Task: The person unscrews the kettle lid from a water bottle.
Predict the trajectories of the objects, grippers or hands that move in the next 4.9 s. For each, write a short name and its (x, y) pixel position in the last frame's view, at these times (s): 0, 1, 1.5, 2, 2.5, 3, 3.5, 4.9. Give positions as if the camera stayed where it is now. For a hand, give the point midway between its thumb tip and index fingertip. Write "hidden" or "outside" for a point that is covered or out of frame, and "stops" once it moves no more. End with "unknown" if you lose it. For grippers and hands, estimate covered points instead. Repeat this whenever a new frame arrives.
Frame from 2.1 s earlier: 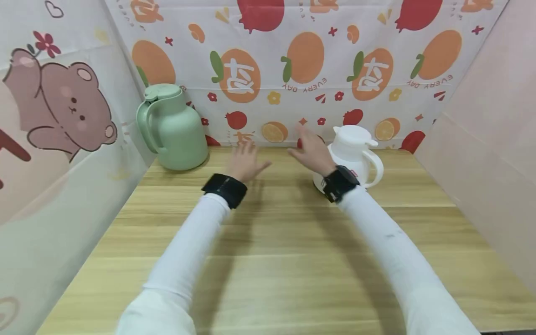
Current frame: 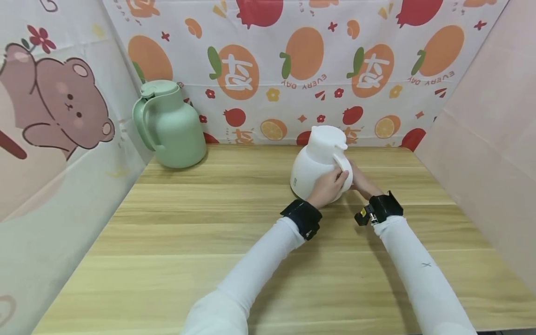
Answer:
white kettle: (319, 169) (296, 184) (290, 194) (285, 203) (283, 208) stops
white kettle lid: (328, 136) (304, 150) (294, 159) (290, 166) (288, 170) stops
left hand: (334, 175) (299, 198) (284, 212) (273, 224) (272, 230) (280, 217) (280, 217) (286, 220)

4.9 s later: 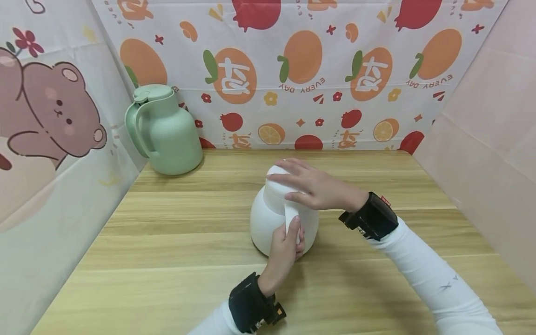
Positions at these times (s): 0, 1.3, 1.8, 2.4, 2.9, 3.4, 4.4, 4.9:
right hand: (263, 189) (252, 182) (255, 189) (248, 181) (249, 187) (251, 192) (252, 188) (249, 180)

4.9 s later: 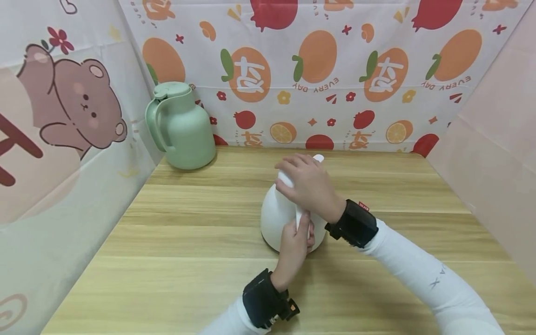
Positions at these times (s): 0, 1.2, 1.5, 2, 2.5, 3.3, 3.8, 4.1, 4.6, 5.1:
right hand: (263, 175) (262, 176) (263, 180) (265, 184) (266, 174) (270, 182) (275, 179) (272, 173) (266, 175) (268, 184)

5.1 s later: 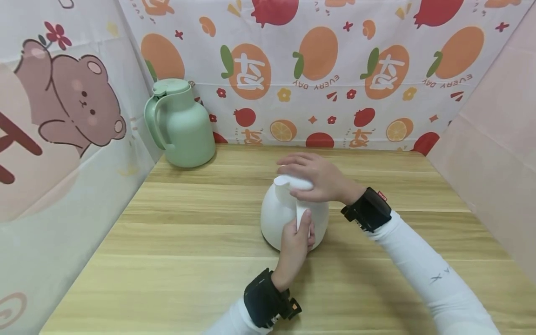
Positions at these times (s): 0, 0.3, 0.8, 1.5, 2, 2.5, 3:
white kettle lid: (299, 176) (298, 175) (297, 174) (297, 175) (297, 174) (299, 173) (333, 159)
right hand: (269, 182) (266, 181) (266, 175) (268, 182) (266, 181) (270, 180) (315, 147)

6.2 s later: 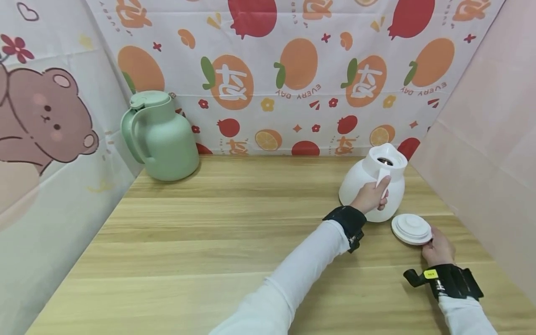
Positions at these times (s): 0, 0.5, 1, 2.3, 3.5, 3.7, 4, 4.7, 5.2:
green kettle: (163, 138) (163, 138) (163, 138) (163, 138) (164, 140) (166, 139) (165, 140) (169, 145) (179, 149)
left hand: (376, 189) (354, 183) (258, 176) (103, 161) (116, 147) (120, 149) (124, 149) (126, 141) (137, 145)

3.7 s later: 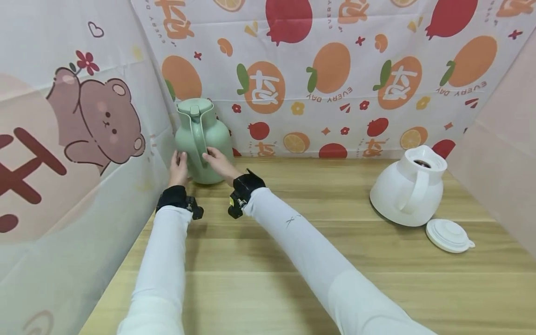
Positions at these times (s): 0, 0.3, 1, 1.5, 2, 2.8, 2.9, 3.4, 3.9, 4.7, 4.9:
green kettle: (204, 141) (203, 143) (207, 147) (217, 151) (230, 155) (240, 158) (239, 158) (246, 160) (256, 162) (270, 170) (274, 171)
left hand: (163, 151) (167, 151) (169, 144) (179, 147) (193, 151) (197, 141) (198, 142) (206, 143) (214, 145) (227, 151) (231, 152)
right hand: (189, 149) (194, 147) (195, 152) (204, 158) (217, 165) (225, 152) (225, 152) (231, 154) (242, 158) (258, 166) (262, 168)

